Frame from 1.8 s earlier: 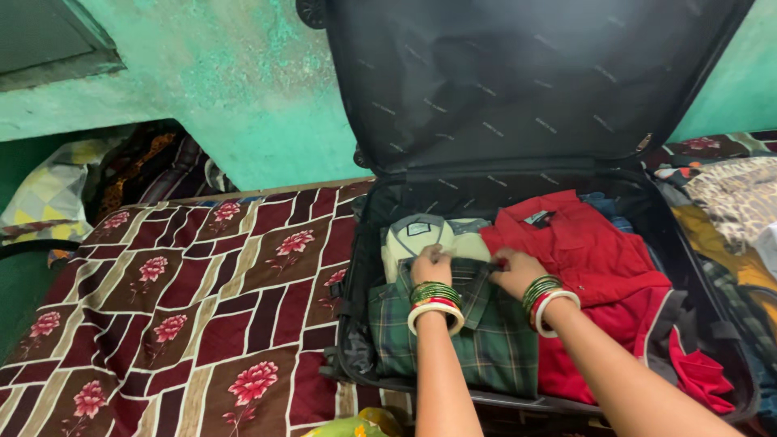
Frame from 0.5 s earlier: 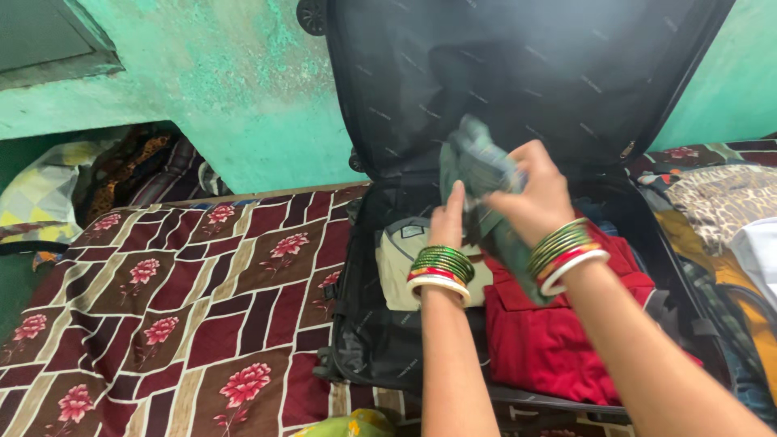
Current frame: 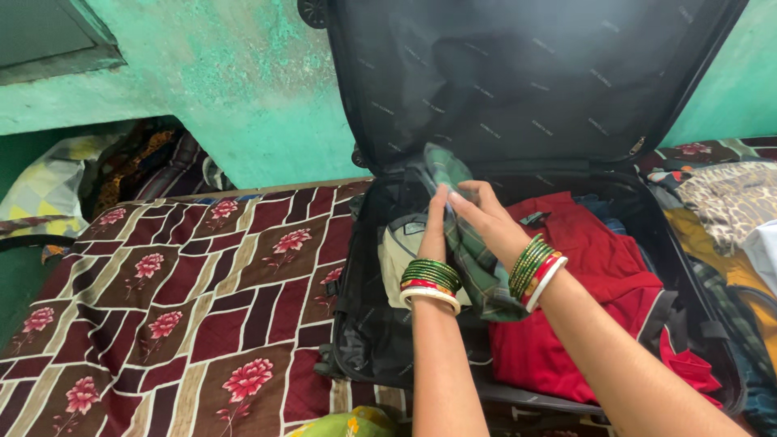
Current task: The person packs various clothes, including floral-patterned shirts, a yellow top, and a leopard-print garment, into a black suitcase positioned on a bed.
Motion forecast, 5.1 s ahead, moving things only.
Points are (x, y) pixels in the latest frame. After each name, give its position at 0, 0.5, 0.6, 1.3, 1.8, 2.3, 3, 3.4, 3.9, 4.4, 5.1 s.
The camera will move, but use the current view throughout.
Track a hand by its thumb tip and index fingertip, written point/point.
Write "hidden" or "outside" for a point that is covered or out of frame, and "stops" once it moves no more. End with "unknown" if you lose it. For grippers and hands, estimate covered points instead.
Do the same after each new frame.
green plaid shirt: (471, 237) (488, 234) (489, 232) (490, 236) (498, 244) (484, 268) (484, 273) (485, 271) (479, 272) (532, 264) (529, 272)
left hand: (431, 190)/(460, 189) (449, 196)/(474, 194) (442, 197)/(468, 193) (405, 222)/(414, 218) (375, 228)/(382, 233) (356, 243)/(351, 242) (471, 254)/(471, 257) (491, 238)/(492, 250) (515, 229)/(523, 231) (612, 249)/(605, 236) (658, 275)/(643, 237)
right hand: (456, 197)/(460, 187) (478, 200)/(475, 188) (484, 198)/(478, 186) (547, 183)/(534, 169) (600, 201)/(589, 188) (590, 251)/(596, 229) (487, 276)/(501, 239) (491, 274)/(504, 230) (570, 248)/(566, 201) (706, 220)/(707, 166) (699, 200)/(698, 167)

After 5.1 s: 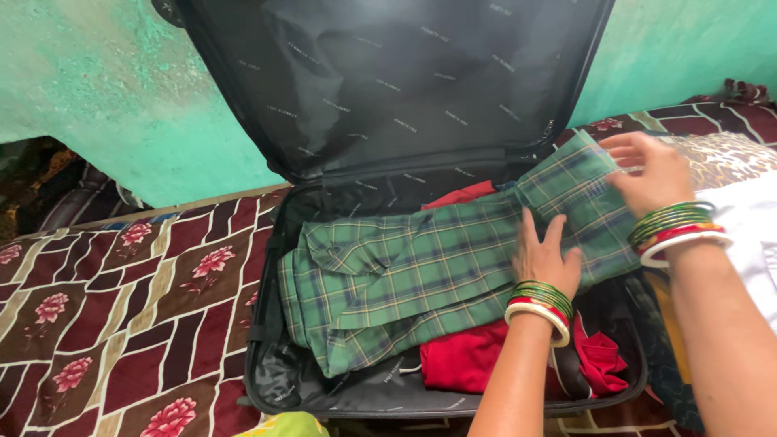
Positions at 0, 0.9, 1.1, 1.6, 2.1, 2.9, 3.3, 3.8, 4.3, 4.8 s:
green plaid shirt: (459, 265) (460, 261) (467, 258) (454, 257) (415, 272) (406, 279) (415, 272) (420, 272) (422, 275) (419, 269)
left hand: (578, 255)/(562, 218) (520, 233)/(519, 226) (434, 225)/(444, 223) (399, 255)/(413, 243) (440, 236)/(465, 234) (418, 241)/(447, 236) (430, 245)/(451, 236) (448, 228)/(471, 218) (455, 223)/(479, 217) (473, 227)/(486, 228)
right hand: (609, 177)/(605, 143) (599, 213)/(615, 168) (606, 208)/(624, 165) (589, 205)/(595, 148) (518, 228)/(502, 171) (433, 228)/(439, 196) (424, 253)/(424, 223) (446, 232)/(449, 210) (464, 230)/(468, 215) (516, 220)/(523, 201)

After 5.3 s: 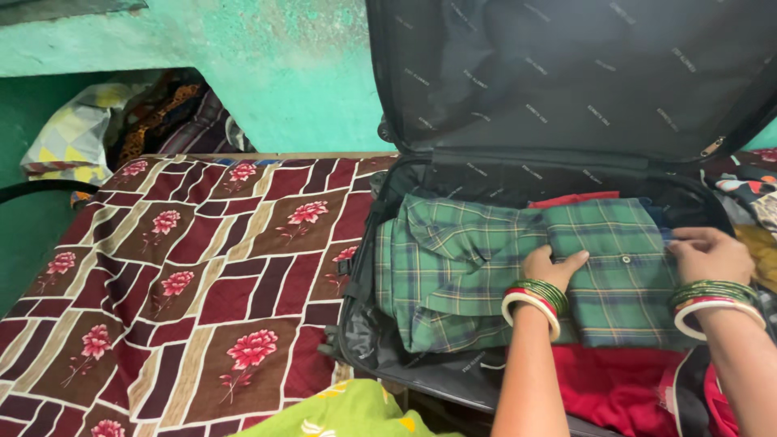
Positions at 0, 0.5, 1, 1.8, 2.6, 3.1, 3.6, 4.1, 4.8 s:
green plaid shirt: (520, 272) (529, 268) (525, 269) (478, 266) (463, 252) (463, 260) (465, 261) stops
left hand: (586, 255)/(560, 251) (572, 254)/(561, 250) (577, 257)/(545, 253) (526, 255)/(520, 244) (443, 220)/(456, 221) (441, 233)/(432, 230) (440, 230)/(434, 233) (434, 236)/(423, 245) (420, 236)/(421, 246)
right hand: (674, 246)/(680, 235) (635, 239)/(664, 244) (628, 259)/(643, 245) (533, 246)/(548, 209) (439, 263)/(446, 233) (457, 248)/(462, 219) (458, 248)/(461, 221) (514, 241)/(538, 225) (492, 256)/(504, 228)

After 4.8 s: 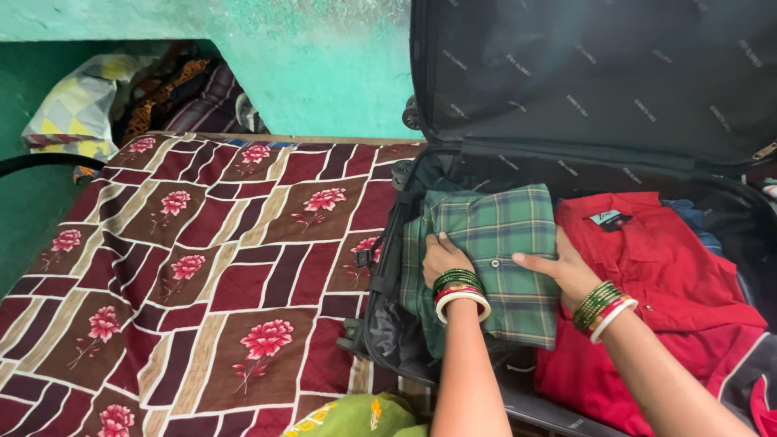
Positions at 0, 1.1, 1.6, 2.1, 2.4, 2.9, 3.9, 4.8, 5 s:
green plaid shirt: (486, 267) (477, 259) (479, 261) (478, 262) (478, 260) (519, 209) (493, 227) (499, 209) (507, 204)
left hand: (441, 232)/(440, 242) (427, 240)/(428, 245) (428, 241)/(426, 242) (426, 243)/(417, 240) (423, 241)/(419, 239) (453, 177)/(449, 197) (457, 218)/(490, 214) (475, 211)/(503, 210) (482, 212)/(507, 212)
right hand: (519, 258)/(530, 229) (531, 247)/(513, 239) (535, 256)/(513, 256) (508, 265)/(509, 249) (504, 264)/(507, 246) (534, 212)/(541, 180) (537, 203)/(538, 167) (573, 179)/(578, 153) (581, 180)/(585, 148)

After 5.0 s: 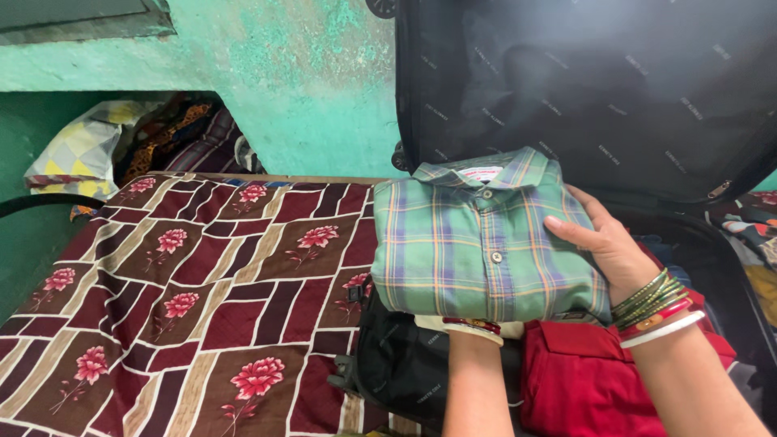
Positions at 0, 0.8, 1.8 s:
green plaid shirt: (488, 240) (540, 235) (628, 246)
left hand: (466, 247)/(490, 247) (452, 234)/(455, 238) (532, 222)/(548, 223)
right hand: (551, 220)/(555, 190) (606, 214)/(605, 180) (718, 219)/(706, 188)

